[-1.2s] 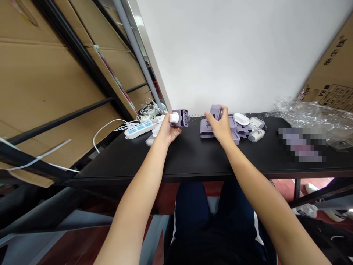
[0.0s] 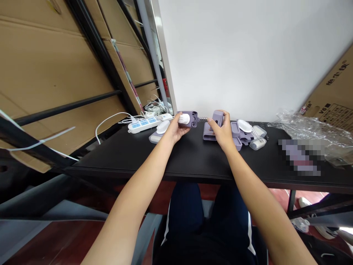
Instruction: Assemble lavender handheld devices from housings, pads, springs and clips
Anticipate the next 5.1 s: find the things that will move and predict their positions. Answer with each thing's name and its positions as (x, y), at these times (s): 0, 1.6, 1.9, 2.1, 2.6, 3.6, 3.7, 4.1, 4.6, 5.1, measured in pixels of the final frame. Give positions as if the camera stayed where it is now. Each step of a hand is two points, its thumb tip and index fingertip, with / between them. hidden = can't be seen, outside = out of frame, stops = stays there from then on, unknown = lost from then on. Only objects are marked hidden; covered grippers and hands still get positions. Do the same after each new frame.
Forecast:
lavender end cap: (218, 117) (223, 117) (220, 118) (220, 118) (219, 118) (212, 122) (211, 122) stops
right hand: (209, 119)/(216, 112) (214, 117)/(221, 112) (211, 118)/(219, 111) (211, 118)/(219, 111) (209, 119)/(218, 113) (204, 124)/(211, 113) (204, 125)/(211, 113) (202, 126)/(209, 114) stops

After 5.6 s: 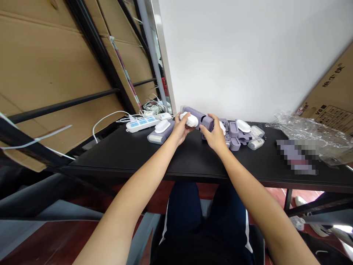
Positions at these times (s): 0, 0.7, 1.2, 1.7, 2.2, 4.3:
lavender end cap: (207, 123) (208, 123) (205, 123) (207, 123) (206, 124) (192, 134)
right hand: (201, 126)/(207, 114) (201, 125)/(208, 114) (201, 125)/(206, 113) (204, 122)/(208, 114) (203, 122)/(207, 115) (192, 135)/(196, 123)

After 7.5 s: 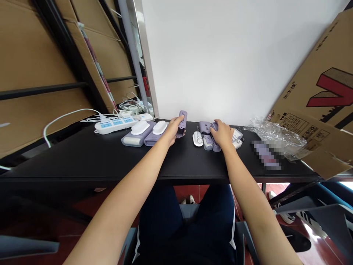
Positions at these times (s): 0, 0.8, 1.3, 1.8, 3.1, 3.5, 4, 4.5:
lavender housing with keyhole slots: (182, 124) (182, 121) (182, 131) hidden (179, 131) (179, 131) (179, 131) (184, 133)
small white roller: (208, 141) (208, 141) (208, 141) (208, 141) hidden (206, 144) (201, 133) (200, 125)
left hand: (184, 116)/(183, 118) (181, 115)/(182, 117) (182, 127)/(179, 120) (194, 131)/(196, 121) (196, 132)/(201, 130) (204, 146)/(208, 143) (202, 135)/(204, 130) (186, 117)/(189, 118)
right hand: (212, 128)/(215, 121) (195, 137)/(196, 134) (220, 123)/(219, 116) (209, 123)/(207, 118) (198, 132)/(200, 134) (210, 123)/(209, 127) (211, 127)/(210, 129) (200, 129)/(201, 123)

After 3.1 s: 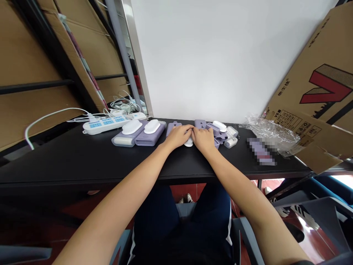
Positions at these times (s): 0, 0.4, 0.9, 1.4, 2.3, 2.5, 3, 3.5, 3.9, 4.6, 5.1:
lavender housing with keyhole slots: (173, 129) (173, 129) (173, 129) (178, 132) (176, 121) (175, 119) (171, 119) (175, 119) (182, 118) (181, 116) (182, 115)
small white roller: hidden (201, 143) (196, 132) (194, 123) (205, 119) (197, 121) (183, 129) (184, 128) (195, 123) stops
left hand: (191, 130)/(196, 129) (199, 144)/(203, 141) (197, 133)/(198, 129) (180, 115)/(183, 116) unknown
right hand: (193, 131)/(195, 133) (204, 121)/(204, 126) (206, 126)/(205, 127) (195, 128)/(195, 122) (199, 121)/(201, 118) (194, 125)/(196, 118) (182, 131)/(181, 128) (183, 126)/(191, 124) (195, 120)/(197, 121) (194, 122)/(195, 118) (194, 122)/(198, 113)

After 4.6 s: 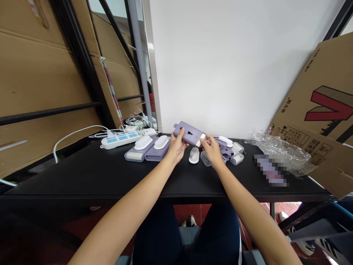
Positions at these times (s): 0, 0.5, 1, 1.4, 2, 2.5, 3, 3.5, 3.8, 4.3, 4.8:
lavender housing with keyhole slots: (189, 133) (190, 132) (181, 133) (183, 133) (189, 133) (191, 134) (192, 133) (187, 130) (180, 130) stops
small white roller: (201, 139) (203, 138) (193, 137) (195, 137) (201, 141) (202, 142) (203, 142) (195, 142) (188, 142) stops
clear plastic cap: (205, 158) (205, 158) (206, 159) (209, 142) (206, 142) (204, 143) (204, 143) (196, 144) (189, 144) stops
left hand: (185, 127)/(181, 129) (186, 128)/(182, 129) (176, 129)/(173, 131) (179, 129)/(175, 130) (185, 129)/(182, 129) (187, 130)/(184, 129) (192, 131)/(189, 131) (187, 128)/(188, 127) (183, 130)/(180, 128) (186, 132)/(183, 129) (184, 130)/(183, 129)
right hand: (201, 138)/(202, 135) (201, 139)/(205, 130) (206, 147)/(208, 145) (206, 140)/(208, 137) (205, 138)/(209, 137) (205, 138)/(208, 137) (206, 136)/(209, 135) (221, 134)/(217, 133) (197, 147)/(196, 143) (194, 154)/(190, 153) (210, 139)/(207, 135)

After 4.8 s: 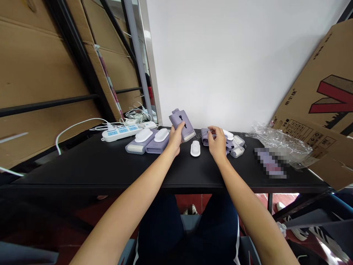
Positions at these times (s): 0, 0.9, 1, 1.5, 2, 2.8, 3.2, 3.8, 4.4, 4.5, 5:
lavender housing with keyhole slots: (181, 124) (180, 125) (180, 125) (176, 124) (195, 130) (197, 132) (196, 132) (199, 130) (200, 132) (201, 132) (186, 124)
small white roller: (189, 136) (188, 136) (188, 136) (182, 133) hidden hidden hidden hidden hidden hidden hidden
clear plastic cap: (190, 138) (189, 137) (189, 137) (183, 134) (194, 145) (193, 147) (193, 147) hidden hidden hidden (193, 141)
white oval brush pad: (195, 149) (195, 149) (193, 147) (202, 134) (205, 128) (208, 127) (205, 130) (209, 133) (202, 129) (201, 128) (195, 125)
left hand: (184, 122)/(182, 121) (182, 121)/(181, 122) (181, 121)/(180, 122) (168, 123)/(179, 122) (193, 125)/(198, 127) (199, 129)/(199, 124) (199, 129)/(201, 126) (203, 138)/(198, 122) (205, 142)/(197, 120) (205, 142)/(198, 121) (193, 125)/(185, 117)
right hand: (210, 132)/(207, 128) (202, 139)/(200, 138) (192, 145)/(195, 143) (201, 137)/(204, 135) (202, 133)/(206, 126) (205, 131)/(208, 125) (204, 132)/(207, 128) (213, 127)/(208, 126) (209, 129)/(195, 133) (210, 129)/(195, 132) (208, 129)/(201, 129)

